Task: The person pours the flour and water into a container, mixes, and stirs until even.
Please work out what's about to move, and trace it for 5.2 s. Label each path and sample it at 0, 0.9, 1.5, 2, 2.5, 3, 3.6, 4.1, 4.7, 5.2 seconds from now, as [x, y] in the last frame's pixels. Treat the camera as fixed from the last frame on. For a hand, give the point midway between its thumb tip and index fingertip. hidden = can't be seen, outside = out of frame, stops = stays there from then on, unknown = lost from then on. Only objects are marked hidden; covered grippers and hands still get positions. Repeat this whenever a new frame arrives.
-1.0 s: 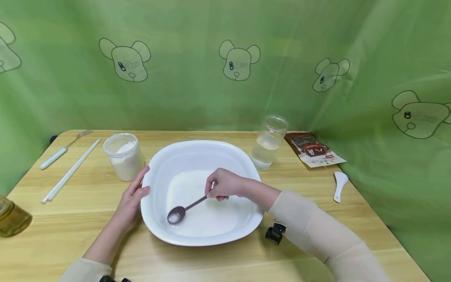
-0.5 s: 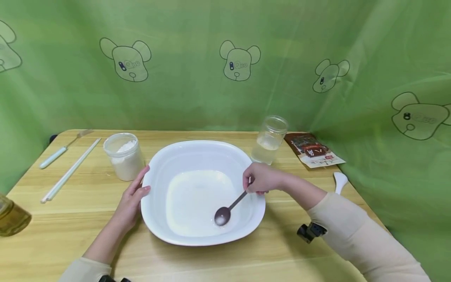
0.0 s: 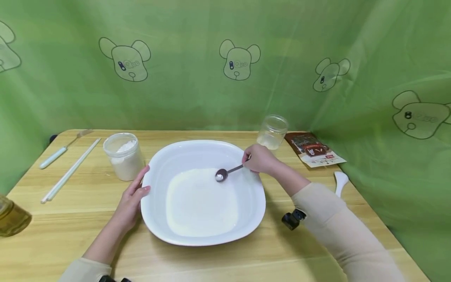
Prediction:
dark brown long-handled spoon: [232, 170] [200, 213] [242, 193] [226, 170] [197, 178] [209, 208] [229, 176] [199, 179] [213, 209] [229, 180]
right hand: [255, 165] [231, 198] [266, 179] [249, 164] [225, 174] [236, 193] [253, 168] [227, 173] [240, 194] [254, 171]

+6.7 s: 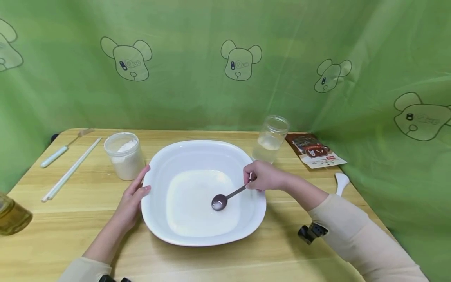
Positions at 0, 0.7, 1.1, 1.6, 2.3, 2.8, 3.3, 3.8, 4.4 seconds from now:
dark brown long-handled spoon: [231, 195] [204, 173] [192, 199] [227, 212] [220, 171] [196, 189] [217, 217] [240, 182] [202, 183]
right hand: [258, 185] [229, 171] [222, 192] [255, 198] [244, 169] [224, 186] [246, 203] [263, 176] [229, 180]

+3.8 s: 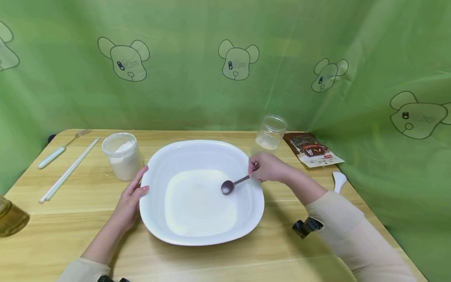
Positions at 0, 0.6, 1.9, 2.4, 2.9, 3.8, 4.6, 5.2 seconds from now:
dark brown long-handled spoon: [238, 182] [200, 182] [224, 172] [192, 184] [202, 217] [220, 172] [198, 217] [234, 187]
right hand: [261, 176] [227, 180] [247, 169] [220, 183] [233, 202] [243, 171] [228, 204] [259, 179]

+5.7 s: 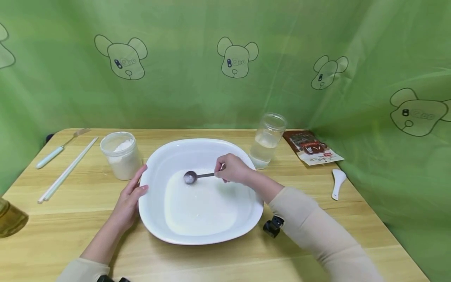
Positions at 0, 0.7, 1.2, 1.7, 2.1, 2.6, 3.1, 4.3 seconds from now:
dark brown long-handled spoon: [202, 175] [232, 198] [226, 171] [189, 187] [199, 212] [241, 189] [217, 169] [238, 185]
right hand: [229, 175] [258, 186] [249, 168] [218, 183] [229, 199] [265, 177] [240, 167] [262, 179]

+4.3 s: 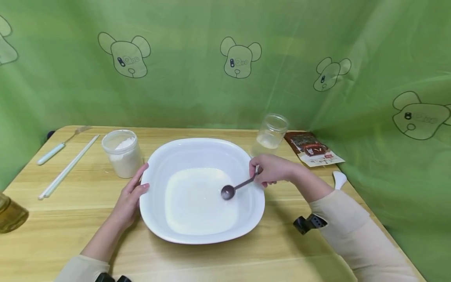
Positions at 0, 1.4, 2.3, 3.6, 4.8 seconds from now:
dark brown long-handled spoon: [239, 186] [215, 211] [217, 168] [217, 183] [228, 181]
right hand: [264, 180] [244, 199] [239, 169] [243, 180] [252, 179]

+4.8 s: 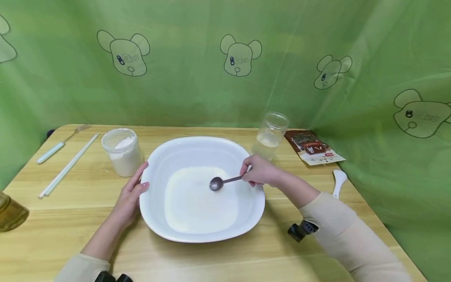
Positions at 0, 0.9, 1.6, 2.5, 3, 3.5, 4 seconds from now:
dark brown long-handled spoon: [228, 180] [221, 181] [210, 171] [229, 172] [199, 182] [225, 177] [198, 175]
right hand: [253, 178] [248, 178] [235, 172] [252, 171] [226, 180] [249, 175] [223, 175]

